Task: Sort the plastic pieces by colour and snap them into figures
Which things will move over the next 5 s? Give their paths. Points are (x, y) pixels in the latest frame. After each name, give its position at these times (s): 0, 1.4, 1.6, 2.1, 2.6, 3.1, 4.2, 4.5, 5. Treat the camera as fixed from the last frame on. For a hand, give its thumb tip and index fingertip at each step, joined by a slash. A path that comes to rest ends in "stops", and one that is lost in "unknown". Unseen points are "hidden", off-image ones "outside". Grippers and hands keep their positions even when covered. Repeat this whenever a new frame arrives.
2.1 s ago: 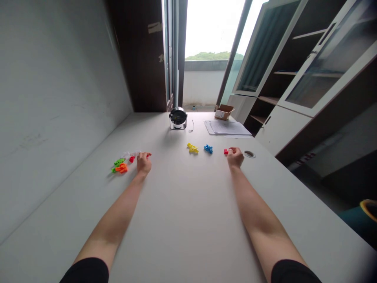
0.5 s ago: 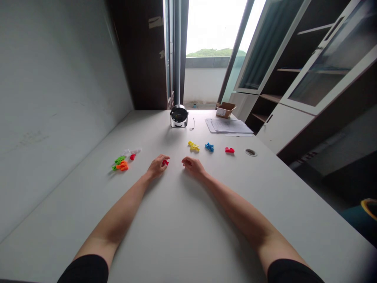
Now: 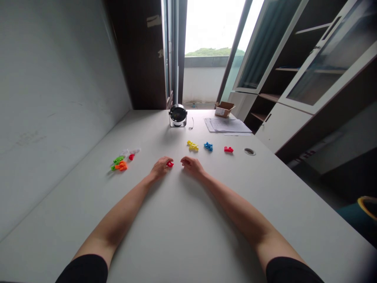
red plastic snap piece: (170, 164) (177, 163) stops
left hand: (168, 167)/(174, 163) (176, 165)/(177, 163) stops

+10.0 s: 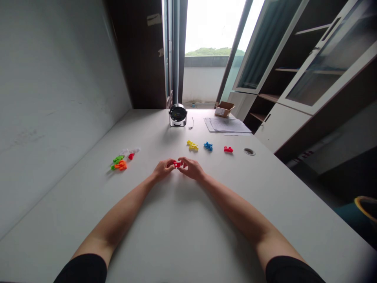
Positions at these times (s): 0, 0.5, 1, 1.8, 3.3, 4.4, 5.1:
red plastic snap piece: (178, 164) (184, 155) (227, 147) (229, 149) hidden hidden hidden
red plastic snap piece: (131, 156) (131, 156) (131, 156) (131, 156) (148, 157) (174, 164) (176, 166)
left hand: (174, 167)/(178, 165) (174, 165)/(177, 159) (174, 166)/(178, 163) (173, 165)/(177, 165) (151, 158)/(150, 152) (173, 166)/(174, 165) (174, 166)/(176, 165)
right hand: (179, 168)/(178, 162) (186, 159)/(185, 156) (227, 148)/(230, 148) (229, 149)/(231, 147) (182, 163)/(181, 165) (180, 168)/(177, 162) (180, 168)/(178, 167)

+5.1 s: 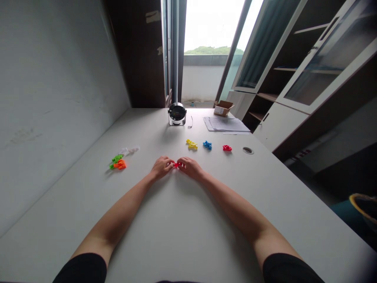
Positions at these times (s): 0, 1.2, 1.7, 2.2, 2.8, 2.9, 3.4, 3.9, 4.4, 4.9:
red plastic snap piece: (176, 165) (176, 165) (176, 165) (175, 164) (175, 164) (175, 163) (174, 161) (176, 162) (171, 171) (171, 170)
left hand: (174, 165)/(175, 164) (173, 164)/(174, 165) (173, 163)/(174, 165) (173, 162)/(173, 167) (175, 166)/(176, 165) (174, 165)/(175, 165) (175, 163)/(175, 165) (175, 163)/(175, 166) (174, 166)/(174, 167) (178, 174)/(176, 168)

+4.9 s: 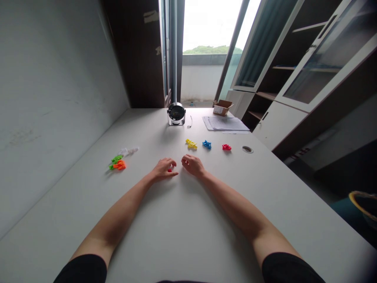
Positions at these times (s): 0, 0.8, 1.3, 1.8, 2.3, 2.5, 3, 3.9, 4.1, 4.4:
red plastic snap piece: (170, 170) (174, 169) (178, 169) (179, 169) (179, 168) (178, 168) (178, 163) stops
left hand: (178, 174)/(176, 168) (173, 172)/(176, 169) (176, 173)/(176, 168) (178, 172)/(178, 169) (181, 172)/(177, 168) (180, 170)/(177, 169) (176, 165)/(176, 167) stops

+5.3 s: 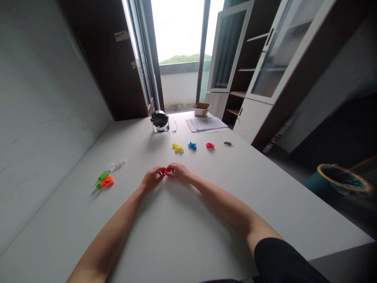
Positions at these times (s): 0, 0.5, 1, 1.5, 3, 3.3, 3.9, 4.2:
red plastic snap piece: (167, 171) (165, 169) (165, 170) (164, 170) (162, 169) (170, 161) (215, 143) (213, 144)
right hand: (166, 175)/(167, 172) (168, 173)/(165, 168) (169, 172)/(166, 169) (169, 171)/(166, 170) (167, 173)/(165, 169) (172, 164)/(171, 159) (216, 146)/(217, 145) (213, 146)/(215, 145)

